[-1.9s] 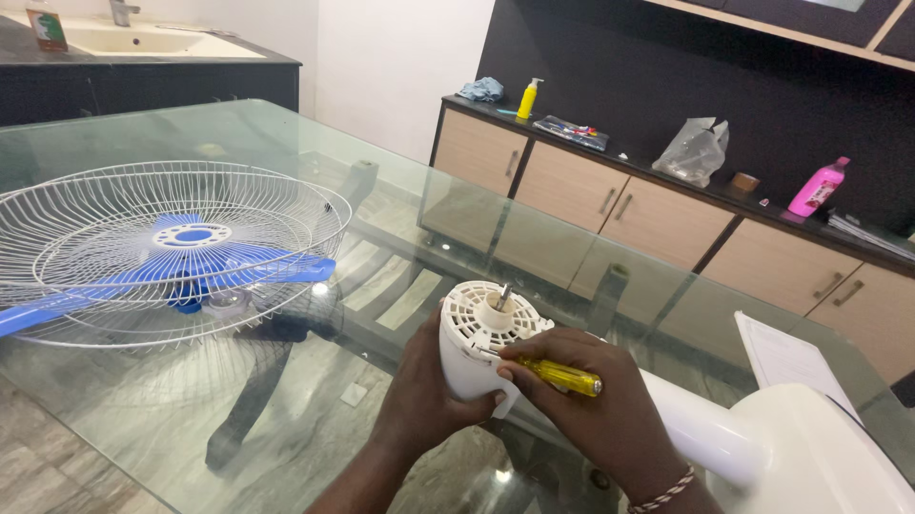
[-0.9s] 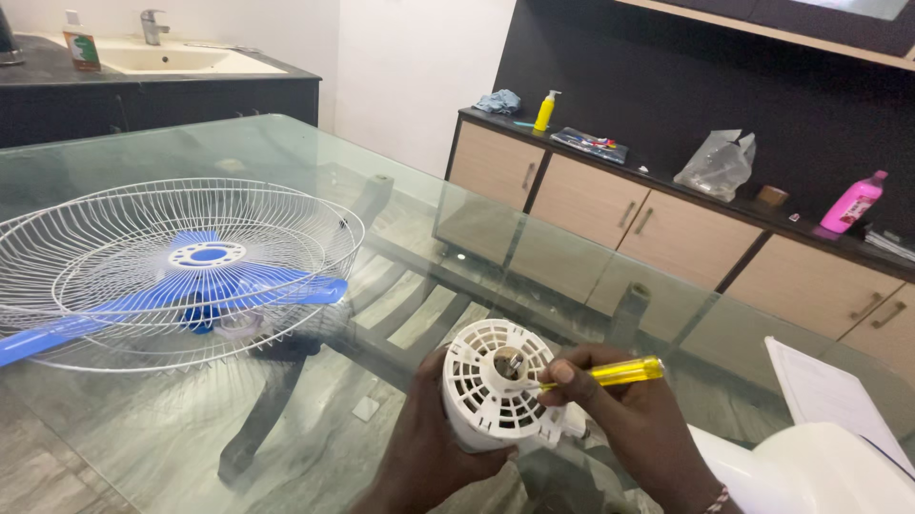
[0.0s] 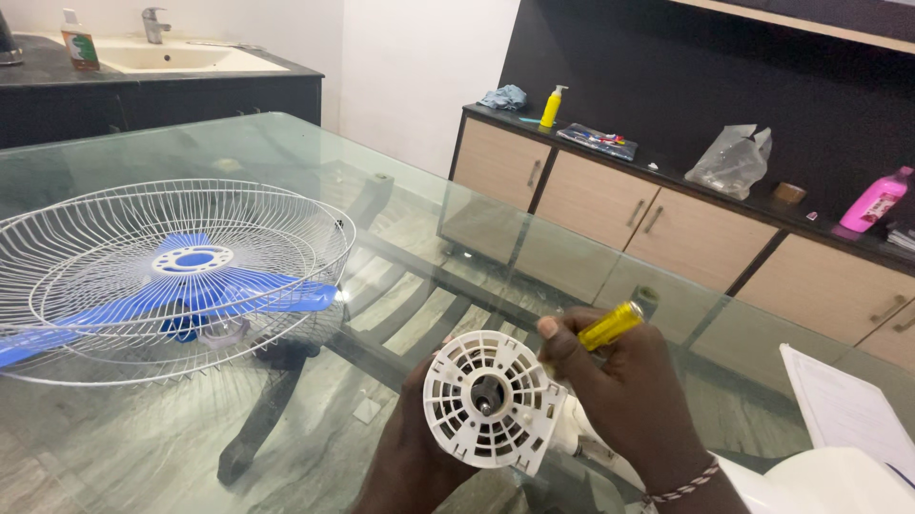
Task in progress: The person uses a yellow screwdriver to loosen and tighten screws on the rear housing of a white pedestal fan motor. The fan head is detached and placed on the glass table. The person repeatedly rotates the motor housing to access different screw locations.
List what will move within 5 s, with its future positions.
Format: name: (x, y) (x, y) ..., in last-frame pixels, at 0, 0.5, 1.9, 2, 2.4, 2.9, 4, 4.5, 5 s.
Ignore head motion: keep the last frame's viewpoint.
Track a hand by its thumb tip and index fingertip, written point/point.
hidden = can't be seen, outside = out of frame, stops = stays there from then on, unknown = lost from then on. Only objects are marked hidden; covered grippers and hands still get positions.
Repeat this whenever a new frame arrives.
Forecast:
yellow screwdriver: (595, 336) (588, 328) (589, 378) (589, 377) (584, 373) (574, 377) (557, 388) (502, 441) (493, 428)
white fan motor housing with stand: (489, 401) (494, 386) (502, 393) (504, 398) (494, 389) (459, 418) (437, 444) (437, 438) (437, 436)
left hand: (508, 443)/(449, 351) (507, 455)/(457, 339) (517, 438)/(542, 345) (522, 428)/(541, 379) (510, 399)/(521, 366) (492, 376)/(496, 355) (475, 386)/(456, 323) (475, 409)/(414, 359) (475, 406)/(400, 337)
right hand: (546, 328)/(552, 357) (567, 303)/(539, 285) (583, 382)/(591, 366) (583, 380)/(590, 363) (576, 377)/(587, 363) (564, 382)/(579, 369) (538, 377)/(544, 355) (484, 430)/(490, 393) (478, 414)/(482, 380)

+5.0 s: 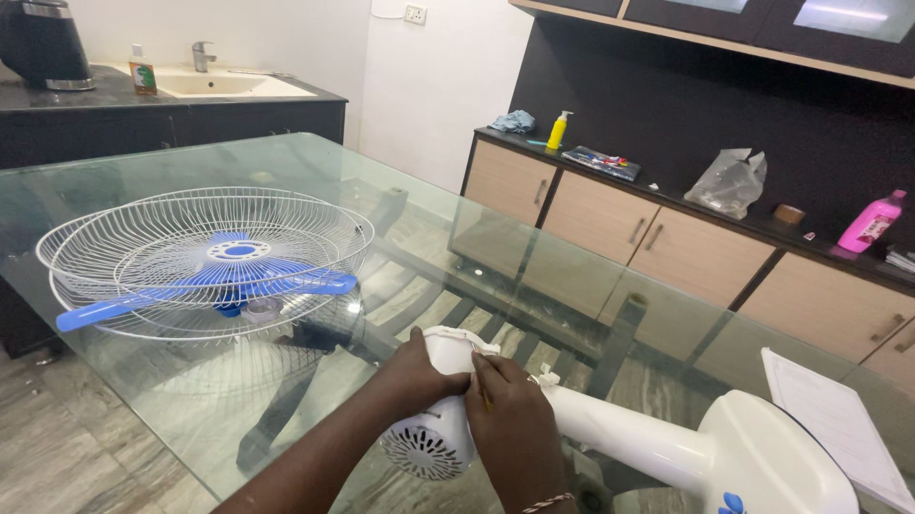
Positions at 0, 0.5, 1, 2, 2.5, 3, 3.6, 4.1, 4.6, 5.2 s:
yellow screwdriver: (483, 394) (486, 363) (480, 403) (471, 374) (467, 360) (538, 315) (511, 322) (509, 339) (515, 352) (523, 368)
white fan motor housing with stand: (437, 411) (436, 420) (430, 416) (441, 423) (443, 421) (466, 390) (469, 391) (470, 403) stops
left hand: (471, 384)/(409, 326) (476, 399)/(469, 369) (422, 344)/(430, 339) (466, 394)/(468, 367) (471, 406)/(465, 377) (460, 445)/(418, 333) (471, 293)/(443, 320) (492, 314)/(473, 318) (477, 345)/(499, 307) (501, 341)/(503, 320)
right hand: (470, 381)/(476, 355) (472, 365)/(475, 352) (465, 407)/(465, 375) (448, 393)/(444, 366) (447, 360)/(452, 348) (512, 309)/(510, 315) (494, 328)/(500, 337) (480, 352)/(489, 354) (479, 354)/(475, 360) (494, 349)/(487, 365)

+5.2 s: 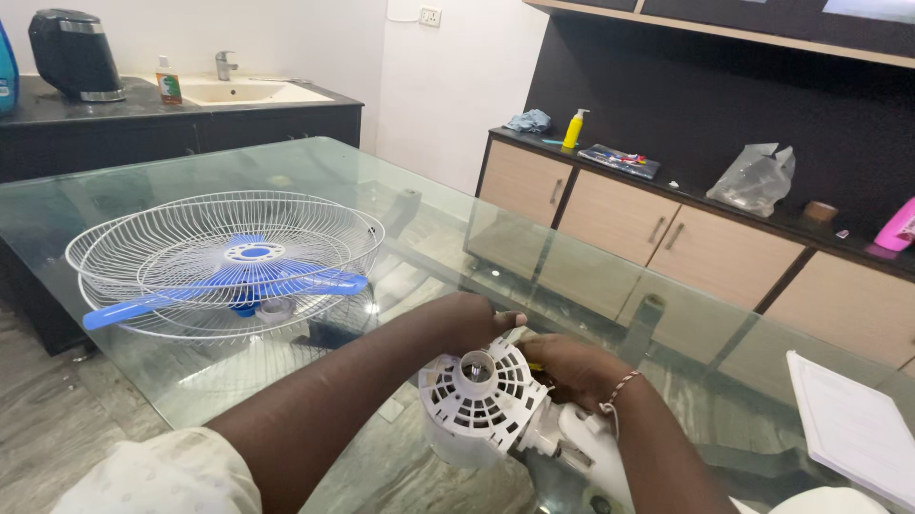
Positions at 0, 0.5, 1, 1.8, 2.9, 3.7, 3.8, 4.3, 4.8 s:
yellow screwdriver: (536, 366) hidden hidden hidden (536, 319) (530, 320) (530, 320) (531, 320) (544, 298)
left hand: (514, 339)/(517, 317) (571, 352)/(523, 364) (571, 349)/(517, 367) (574, 339)/(508, 353) (466, 308)/(456, 346) (502, 340)/(474, 351) (505, 340)/(474, 354) (453, 342)/(435, 360) (451, 394)/(454, 343)
right hand: (507, 346)/(500, 362) (528, 357)/(520, 360) (532, 347)/(519, 354) (546, 346)/(530, 349) (531, 329)/(517, 341) (524, 328)/(512, 341) (523, 329)/(512, 341) (525, 330)/(513, 341) (529, 313)/(522, 313)

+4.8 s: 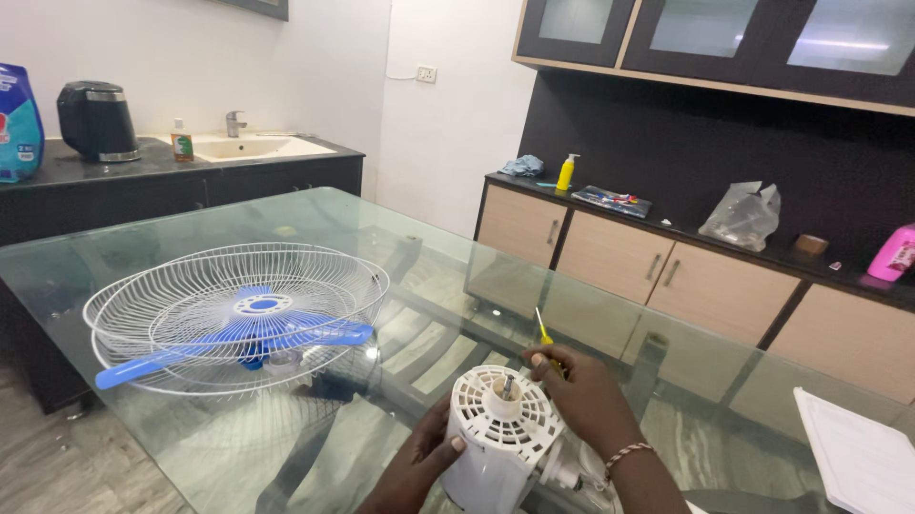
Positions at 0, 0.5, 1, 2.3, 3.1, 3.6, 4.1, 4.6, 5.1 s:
yellow screwdriver: (549, 343) (555, 348) (590, 339) (552, 474) (550, 442) (590, 431) (632, 419) (599, 379) (599, 367)
white fan motor housing with stand: (499, 435) (516, 424) stops
left hand: (464, 441)/(464, 389) (495, 426)/(479, 384) (537, 440)/(501, 375) (544, 420)/(508, 373) (540, 428)/(509, 374) (531, 414)/(513, 376) (530, 409)/(510, 372) (535, 411)/(511, 370) (540, 402)/(511, 378)
right hand: (535, 359)/(528, 357) (545, 364)/(534, 359) (578, 349)/(580, 320) (542, 492)/(558, 436) (538, 451)/(551, 400) (532, 463)/(549, 415) (579, 443)/(592, 397) (572, 417)/(577, 388) (567, 404)/(579, 379)

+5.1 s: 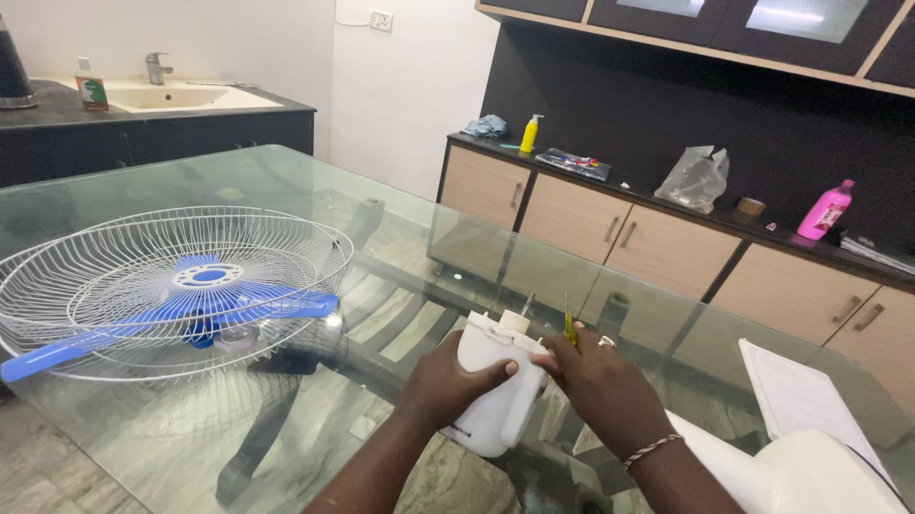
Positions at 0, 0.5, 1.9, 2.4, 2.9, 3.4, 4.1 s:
yellow screwdriver: (570, 328) (532, 316) (565, 371) (558, 353) (530, 341) (532, 345) (563, 324)
white fan motor housing with stand: (495, 384) (490, 384) (463, 403) (456, 411) stops
left hand: (513, 366)/(481, 343) (514, 369)/(482, 341) (434, 329)/(451, 357) (490, 303)/(461, 332) (490, 326)/(457, 344) (478, 319)/(460, 329) (461, 343)/(461, 342)
right hand: (539, 366)/(550, 341) (538, 357)/(536, 341) (545, 393)/(531, 367) (542, 383)/(531, 369) (526, 352)/(519, 327) (526, 355)/(525, 322) (579, 310)/(566, 326)

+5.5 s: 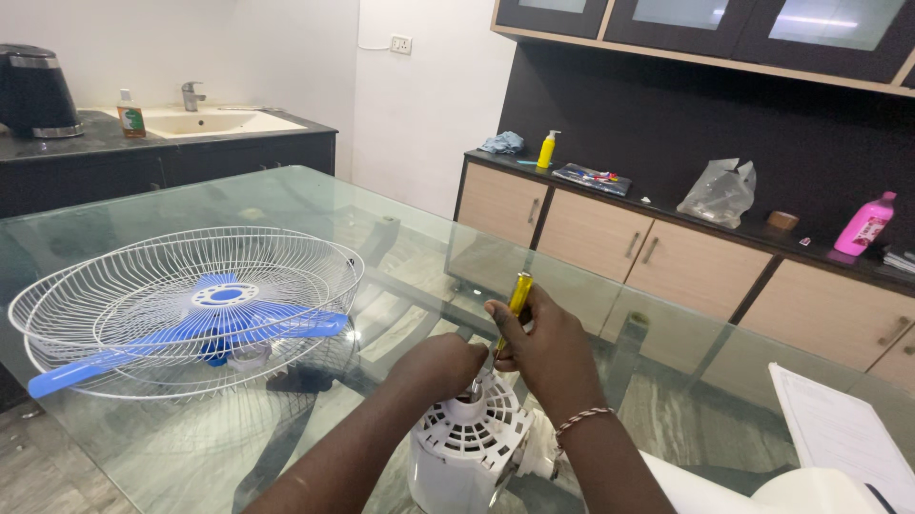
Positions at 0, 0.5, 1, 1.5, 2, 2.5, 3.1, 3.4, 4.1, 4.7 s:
yellow screwdriver: (512, 314) (493, 323) (544, 331) (462, 304) (439, 306) (409, 311) (417, 316) (442, 325) (526, 391) (540, 429)
left hand: (474, 360)/(471, 368) (465, 361)/(462, 367) (438, 355)/(462, 367) (407, 370)/(453, 368) (411, 371)/(453, 356) (415, 366)/(455, 364) (414, 376)/(448, 386) (420, 391)/(438, 382) (410, 377)/(447, 373) (417, 375)/(450, 373)
right hand: (487, 304)/(510, 319) (468, 327)/(496, 315) (551, 304)/(539, 311) (461, 283)/(453, 278) (428, 296)/(423, 297) (392, 316)/(397, 310) (398, 315)/(400, 319) (431, 321)/(424, 321) (512, 383)/(508, 369) (535, 420)/(547, 396)

